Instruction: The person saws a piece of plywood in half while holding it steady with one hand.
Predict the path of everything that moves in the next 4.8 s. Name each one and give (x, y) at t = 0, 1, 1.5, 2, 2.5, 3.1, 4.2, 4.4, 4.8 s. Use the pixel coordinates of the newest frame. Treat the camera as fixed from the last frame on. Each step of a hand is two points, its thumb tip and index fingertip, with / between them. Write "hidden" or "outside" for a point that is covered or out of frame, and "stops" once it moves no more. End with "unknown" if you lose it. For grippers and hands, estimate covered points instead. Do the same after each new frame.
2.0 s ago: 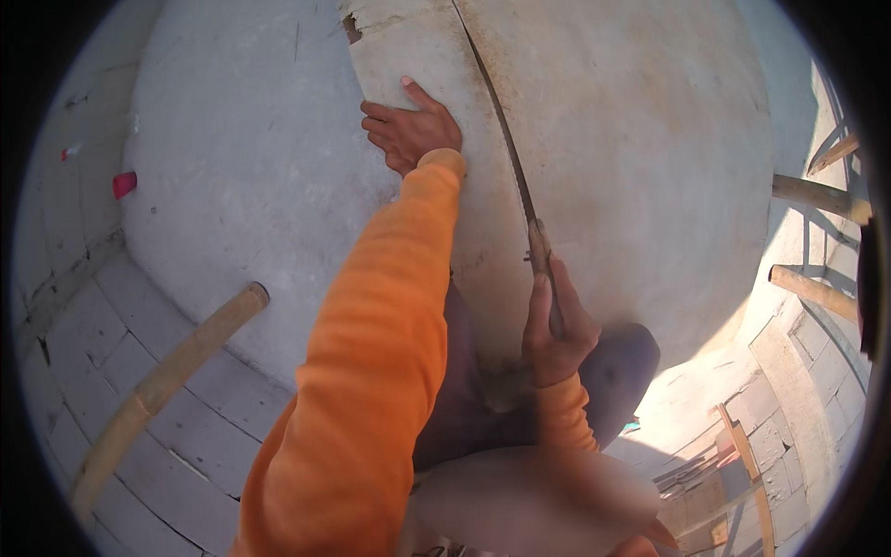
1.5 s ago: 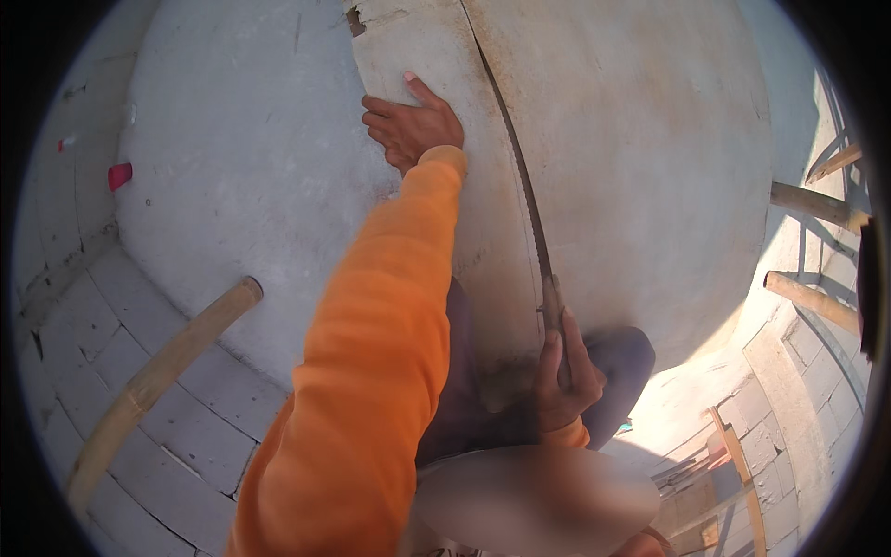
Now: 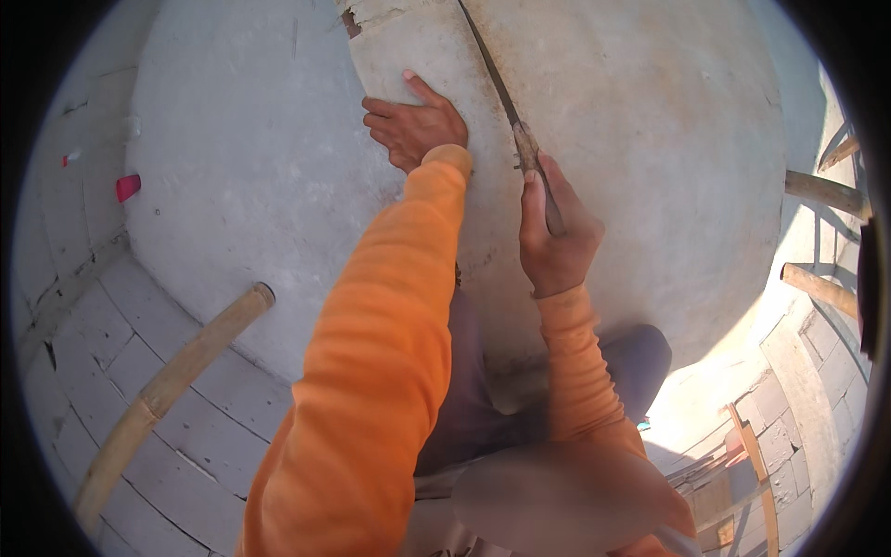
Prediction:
hand saw with wooden handle: (511, 111) (513, 149) (528, 222) (538, 264) (530, 247) (512, 102) (504, 113) stops
left hand: (409, 71)/(367, 104) (404, 77)/(372, 109) (398, 81)/(362, 113) (393, 78)/(356, 110) (393, 81)/(356, 112) (412, 71)/(373, 100) (405, 75)/(366, 106) (410, 76)/(371, 106) (415, 79)/(371, 104)
right hand: (533, 184)/(544, 155) (533, 226)/(546, 196) (546, 305)/(558, 278) (550, 334)/(562, 308) (540, 310)/(554, 284) (540, 169)/(552, 140) (526, 183)/(540, 157) (527, 208)/(551, 175) (526, 198)/(542, 172)

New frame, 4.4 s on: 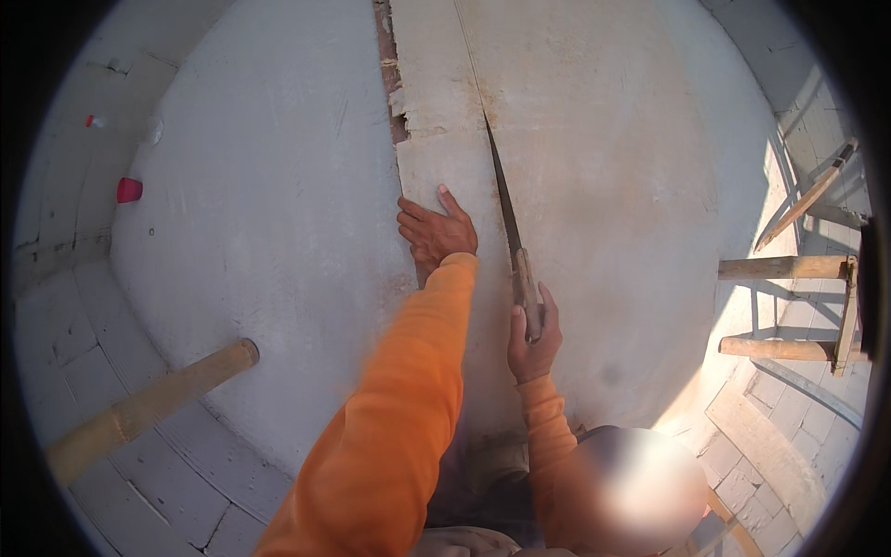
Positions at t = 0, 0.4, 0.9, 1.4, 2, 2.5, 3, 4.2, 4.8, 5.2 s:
hand saw with wooden handle: (514, 238) (512, 236) (510, 234) (515, 229) (517, 233) (512, 230) (522, 250) (528, 347) (525, 248) (525, 241)
left hand: (444, 188)/(402, 203) (445, 191)/(402, 202) (440, 192)/(385, 192) (476, 270)/(437, 244) (477, 267)/(444, 240) (464, 264)/(428, 240) (471, 271)/(440, 247) (459, 274)/(427, 250) (470, 273)/(438, 250) (469, 270)/(437, 247)
right hand: (519, 309)/(539, 285) (519, 301)/(534, 282) (511, 290)/(523, 272) (518, 287)/(530, 268) (516, 293)/(529, 268) (518, 281)/(529, 262) (530, 308)/(540, 287) (536, 385)/(546, 366) (533, 302)/(543, 284) (531, 300)/(541, 283)

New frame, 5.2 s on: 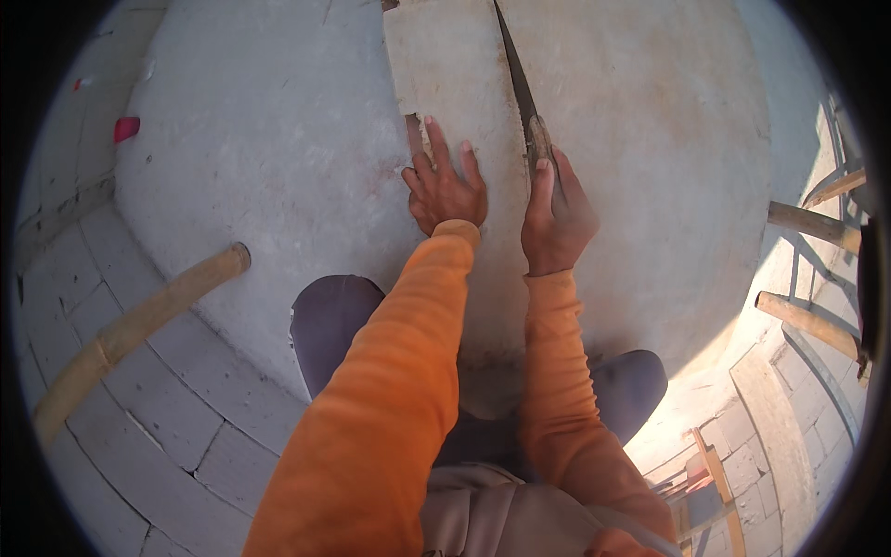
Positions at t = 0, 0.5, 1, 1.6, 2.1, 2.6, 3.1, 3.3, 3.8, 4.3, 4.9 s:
hand saw with wooden handle: (528, 107) (531, 123) (523, 142) (524, 244) (533, 205) (524, 149) (527, 112) (525, 226) (525, 244) (526, 239) (525, 105)
left hand: (464, 148)/(426, 122) (471, 151)/(432, 125) (463, 149)/(425, 125) (445, 151)/(405, 129) (453, 148)/(414, 123) (461, 145)/(421, 120) (469, 144)/(430, 119) (452, 149)/(414, 126) (449, 151)/(409, 128) (453, 150)/(413, 126) (468, 148)/(429, 121)
right hand: (537, 179)/(550, 160) (541, 188)/(554, 170) (536, 206)/(550, 186) (533, 314)/(548, 293) (543, 279)/(555, 259) (533, 218)/(548, 200) (542, 183)/(556, 165) (533, 294)/(546, 275) (531, 300)/(545, 281) (531, 299)/(546, 279) (541, 181)/(555, 161)

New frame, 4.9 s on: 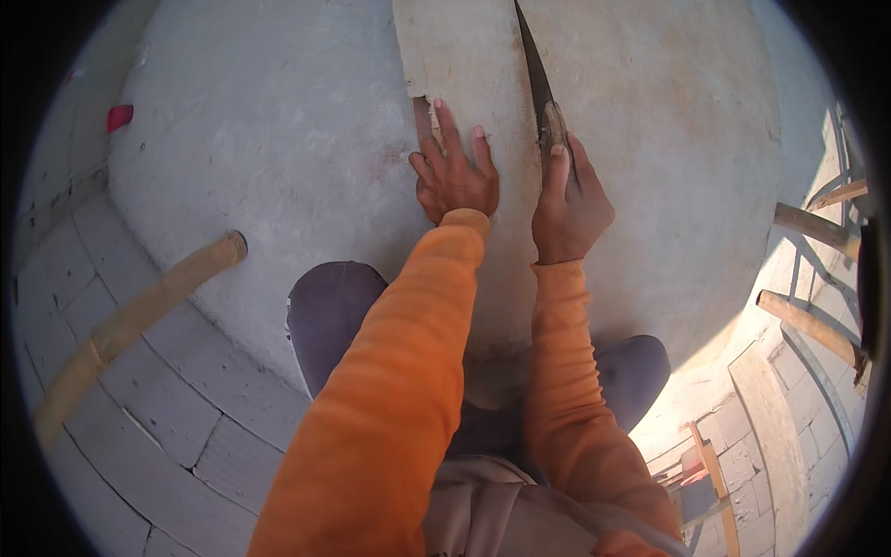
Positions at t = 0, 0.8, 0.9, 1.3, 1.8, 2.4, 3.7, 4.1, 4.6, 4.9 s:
hand saw with wooden handle: (540, 93) (545, 235) (544, 147) (541, 155) (544, 118) (540, 204) (538, 149) (539, 132) stops
right hand: (555, 173)/(568, 152) (549, 309)/(564, 289) (555, 217)/(568, 197) (547, 227)/(563, 206) (551, 199)/(564, 178) (547, 277)/(562, 257) (546, 221)/(562, 202) (548, 198)/(562, 179) (536, 205)/(552, 176) (550, 205)/(561, 175)

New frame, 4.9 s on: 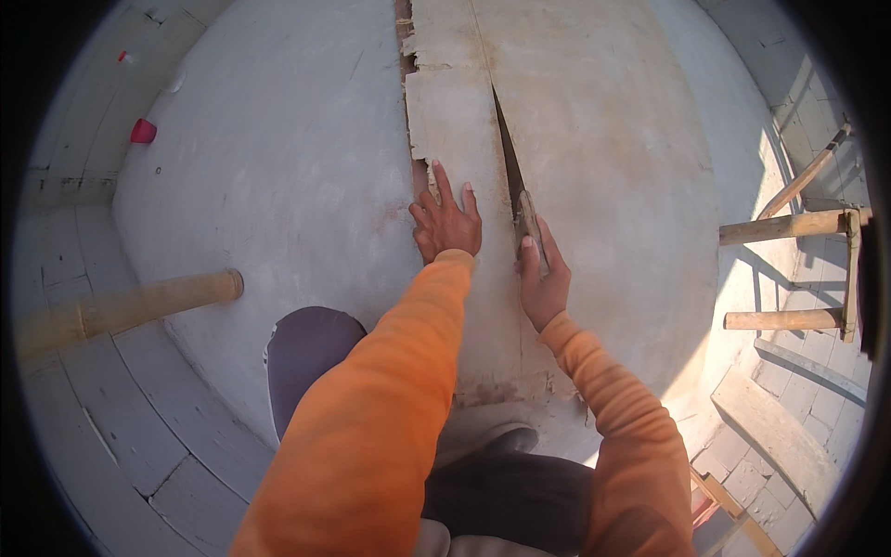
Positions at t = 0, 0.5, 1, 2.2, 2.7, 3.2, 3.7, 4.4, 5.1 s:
hand saw with wooden handle: (515, 182) (513, 178) (518, 194) (521, 316) (521, 292) (527, 281) (525, 236) (527, 309) (524, 230)
right hand: (527, 241)/(535, 219) (526, 224)/(533, 208) (528, 242)/(538, 225) (524, 358)/(536, 341) (526, 347)/(539, 328) (534, 337)/(545, 319) (533, 288)/(544, 272) (532, 357)/(543, 338) (535, 292)/(542, 273)

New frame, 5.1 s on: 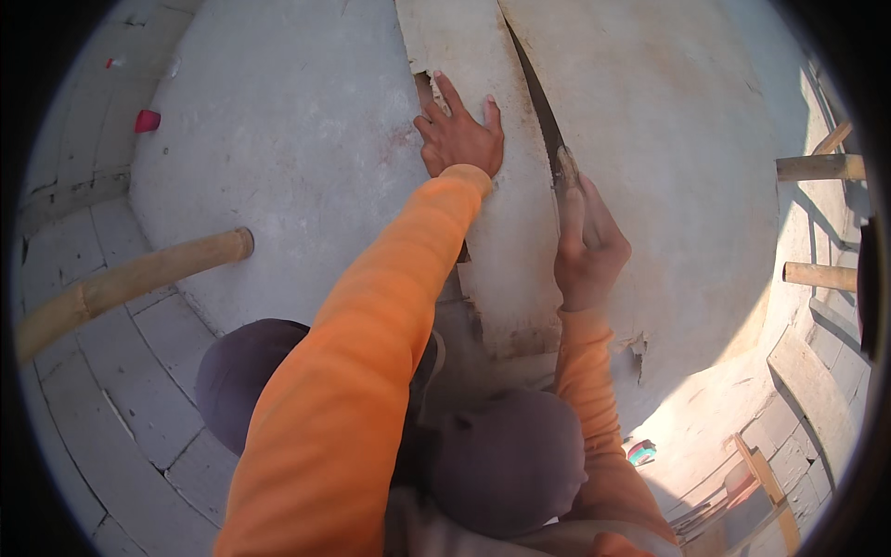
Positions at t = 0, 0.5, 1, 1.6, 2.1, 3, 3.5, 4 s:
hand saw with wooden handle: (553, 138) (549, 151) (551, 170) (569, 289) (559, 258) (557, 163) (554, 136) (550, 169)
right hand: (573, 213)/(581, 191) (567, 224)/(578, 203) (567, 239)/(575, 216) (576, 347)/(590, 325) (566, 327)/(581, 305) (580, 258)/(595, 230) (573, 208)/(585, 183) (578, 251)/(592, 223)

